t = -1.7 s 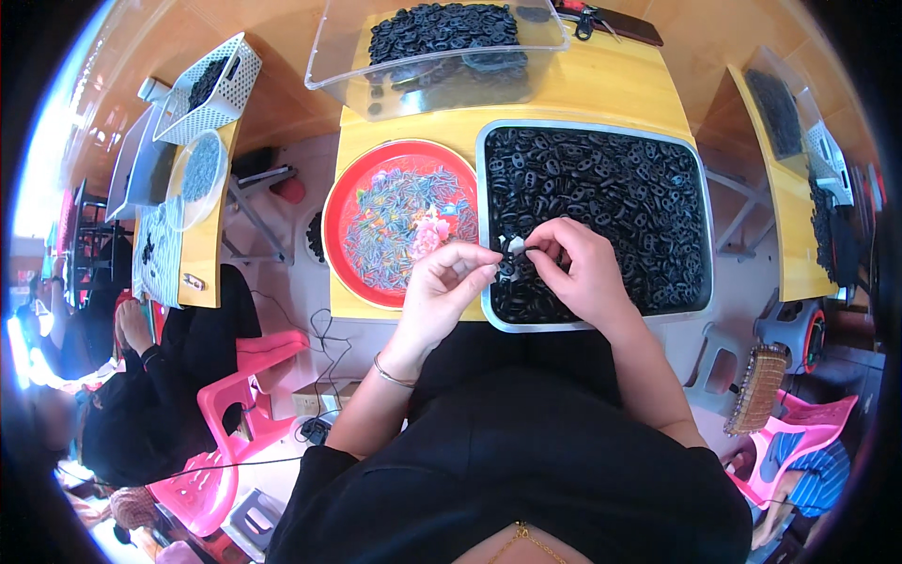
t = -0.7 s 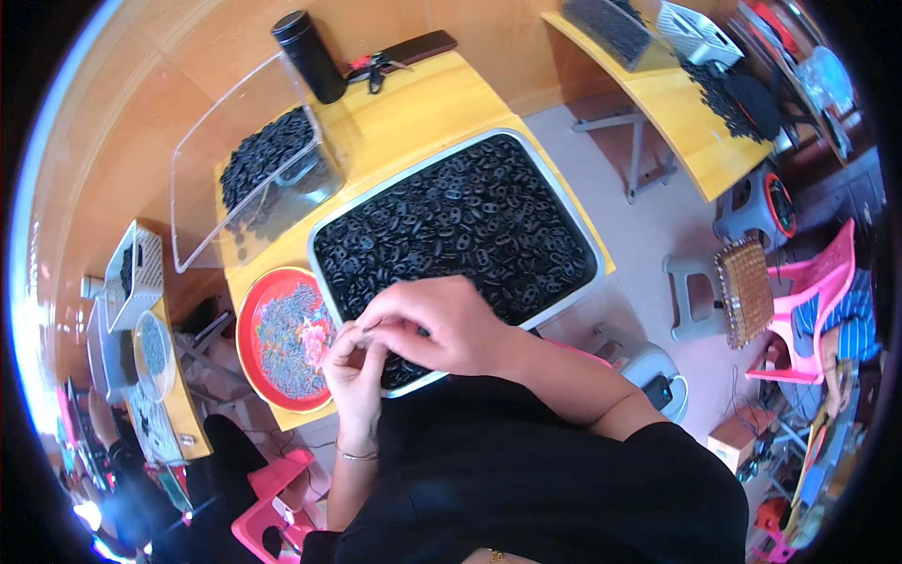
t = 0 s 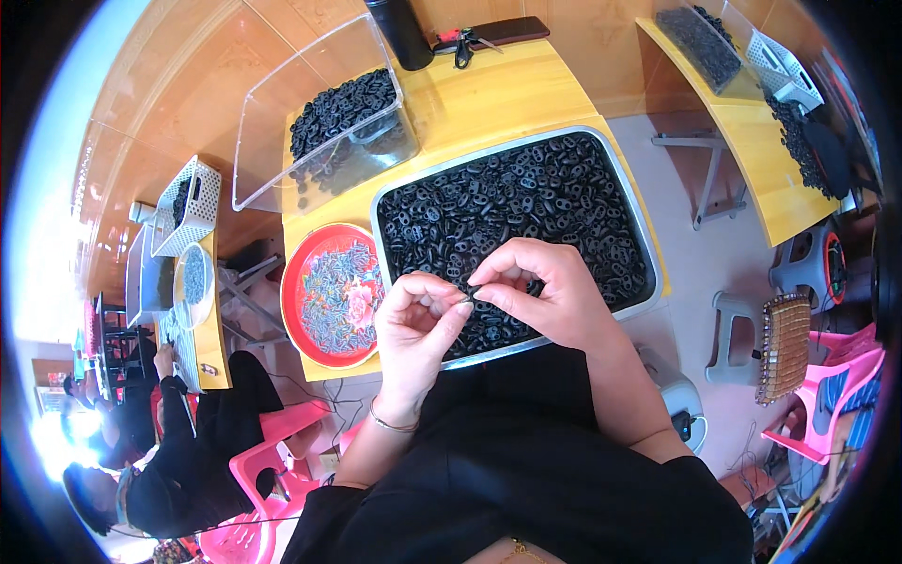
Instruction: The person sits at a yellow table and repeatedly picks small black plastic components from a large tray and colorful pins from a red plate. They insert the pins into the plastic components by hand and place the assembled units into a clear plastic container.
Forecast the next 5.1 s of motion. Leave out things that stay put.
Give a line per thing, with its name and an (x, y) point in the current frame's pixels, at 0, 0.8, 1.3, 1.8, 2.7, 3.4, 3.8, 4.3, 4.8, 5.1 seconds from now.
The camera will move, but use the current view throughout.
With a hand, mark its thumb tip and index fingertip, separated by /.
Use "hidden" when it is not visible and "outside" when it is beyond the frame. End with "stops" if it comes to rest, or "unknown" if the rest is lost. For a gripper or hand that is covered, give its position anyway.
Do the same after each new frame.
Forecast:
small black plastic insert: (471, 292) (470, 281) (474, 285) (468, 291) (477, 267) (462, 283) (462, 283) (464, 282) (464, 289) (459, 291)
small metal pin: (467, 299) (469, 295) (470, 292) (467, 297) (474, 270) (457, 286) hidden hidden hidden hidden
left hand: (466, 309)/(448, 291) (469, 301)/(455, 274) (467, 298)/(463, 292) (462, 305)/(459, 300) (489, 301)/(478, 286) (443, 297)/(440, 277) (443, 301)/(438, 280) (442, 302)/(437, 281) (446, 308)/(439, 285) (448, 309)/(441, 286)
right hand: (486, 292)/(482, 282) (489, 285)/(484, 278) (486, 286)/(486, 280) (478, 292)/(479, 285) (491, 269)/(485, 256) (477, 287)/(465, 272) (476, 289)/(467, 275) (478, 285)/(464, 272) (477, 292)/(469, 281) (470, 295)/(464, 285)

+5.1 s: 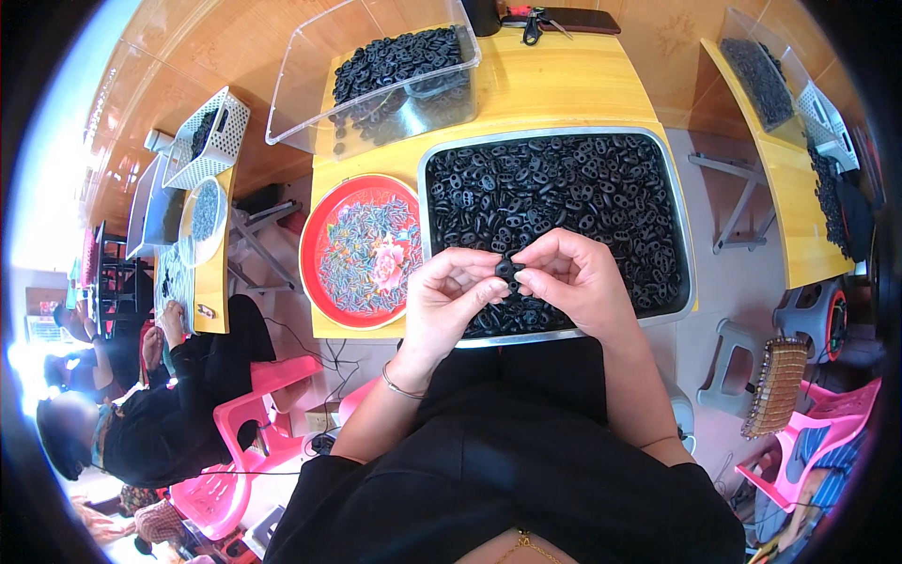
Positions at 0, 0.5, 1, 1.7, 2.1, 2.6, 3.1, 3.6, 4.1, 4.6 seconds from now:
small black plastic insert: (513, 268) (512, 272) (508, 273) (505, 299) (503, 296) (500, 297) (496, 261) hidden hidden hidden
black oval plastic shell: (505, 269) (506, 275) (504, 276) (504, 302) (501, 299) (499, 299) (496, 264) hidden hidden hidden
left hand: (498, 284)/(494, 259) (499, 289)/(497, 265) (491, 287)/(493, 263) (492, 300)/(477, 277) (488, 295)/(476, 272) (488, 294)/(479, 271) (487, 259)/(480, 242) (377, 182)/(378, 173) (391, 228)/(393, 222) (400, 236)/(404, 229)
right hand: (523, 274)/(519, 263) (524, 277)/(519, 268) (517, 284)/(513, 264) (504, 319)/(498, 293) (501, 321)/(492, 286) (501, 315)/(493, 285) (506, 291)/(501, 248) (517, 267)/(505, 249) (510, 267)/(499, 255) (509, 269)/(498, 255)

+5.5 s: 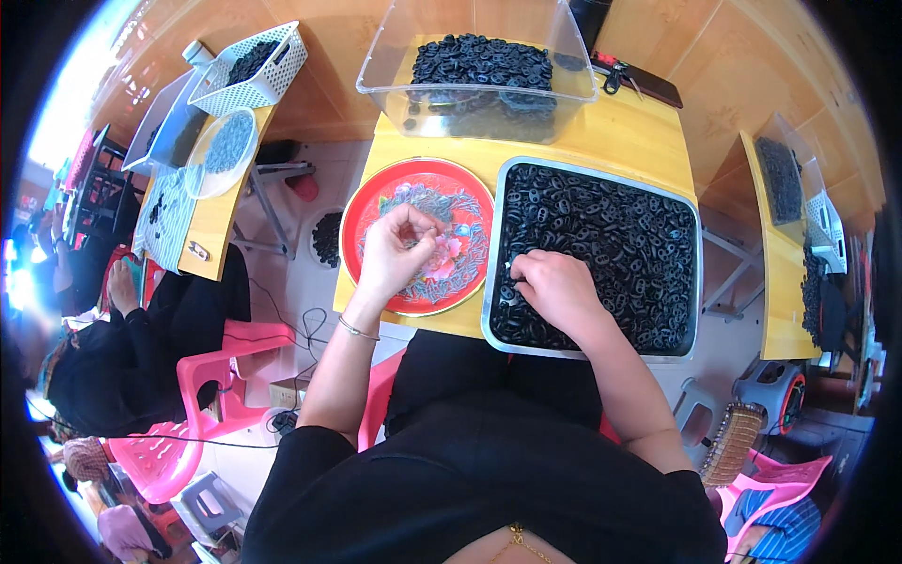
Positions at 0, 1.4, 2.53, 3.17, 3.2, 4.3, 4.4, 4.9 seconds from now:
small black plastic insert: hidden (538, 274) (542, 277) (578, 273) (582, 272) (559, 281) stops
small metal pin: (438, 234) (530, 274) (536, 280) (571, 273) (574, 273) hidden hidden hidden
left hand: (431, 234)/(428, 229) (521, 282)/(517, 267) (528, 288)/(529, 274) (526, 277)/(534, 268) (523, 276)/(533, 267) (534, 284)/(536, 262) (535, 285)/(538, 262) (538, 290)/(543, 268)
right hand: (526, 284)/(526, 278) (546, 283)/(542, 261) (551, 288)/(548, 266) (583, 277)/(577, 268) (591, 276)/(584, 268) (561, 293)/(563, 274) stops

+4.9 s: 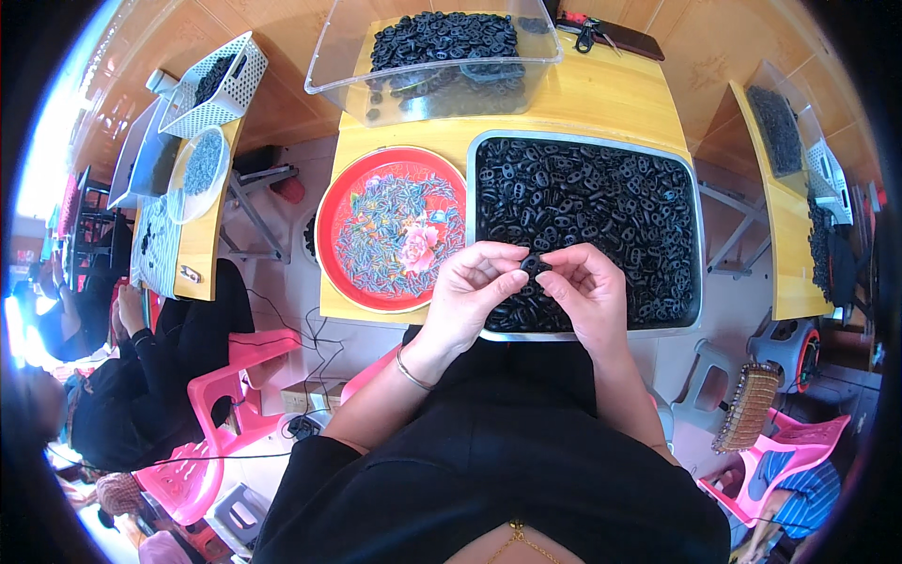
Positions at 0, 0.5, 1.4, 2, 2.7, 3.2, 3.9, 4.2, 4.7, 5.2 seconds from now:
small black plastic insert: (538, 265) (535, 267) (534, 293) hidden hidden hidden hidden hidden hidden hidden
black oval plastic shell: (530, 265) (530, 269) (531, 296) hidden hidden hidden hidden hidden hidden hidden
small black plastic insert: hidden hidden hidden hidden hidden hidden (514, 253) (517, 253) (523, 247) (589, 248)
small metal pin: hidden hidden hidden hidden hidden hidden (502, 255) (507, 253) (521, 254) (582, 251)
left hand: (519, 276)/(521, 251) (517, 279)/(522, 256) (519, 296)/(515, 260) (463, 100)/(455, 92) (422, 247)/(425, 244) (424, 241)/(425, 236) (491, 255)/(495, 244) (500, 257)/(497, 237) (512, 263)/(508, 232) (504, 289)/(512, 277)
right hand: (541, 278)/(547, 259) (539, 279)/(544, 266) (528, 317)/(520, 278) (546, 274)/(544, 235) (546, 274)/(536, 258) (521, 270)/(515, 262) (524, 260)/(520, 242) (527, 262)/(525, 245) (532, 260)/(528, 244) (594, 252)/(590, 239)

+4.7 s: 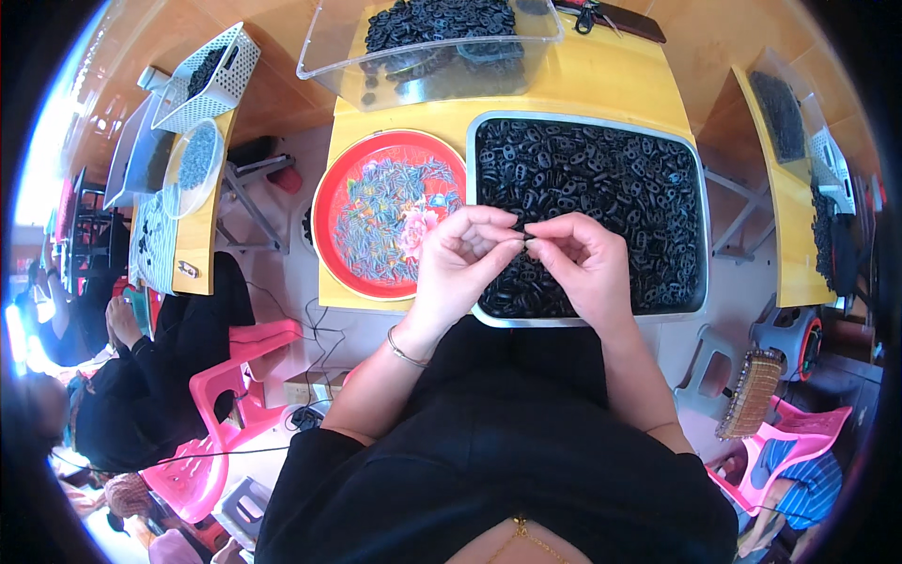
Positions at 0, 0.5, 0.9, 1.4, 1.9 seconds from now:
small black plastic insert: (526, 231) (593, 232) (591, 230) (516, 286) (507, 310)
small metal pin: (524, 238) (586, 235) (584, 232) (512, 288) hidden
black oval plastic shell: hidden hidden hidden (503, 285) (497, 306)
left hand: (514, 247)/(510, 216) (506, 275)/(515, 262) (508, 278)/(510, 270) (500, 268)/(511, 268) (497, 311)/(492, 312)
right hand: (535, 244)/(531, 228) (599, 236)/(595, 223) (599, 235)/(594, 219) (523, 292)/(521, 274) (516, 318)/(516, 304)

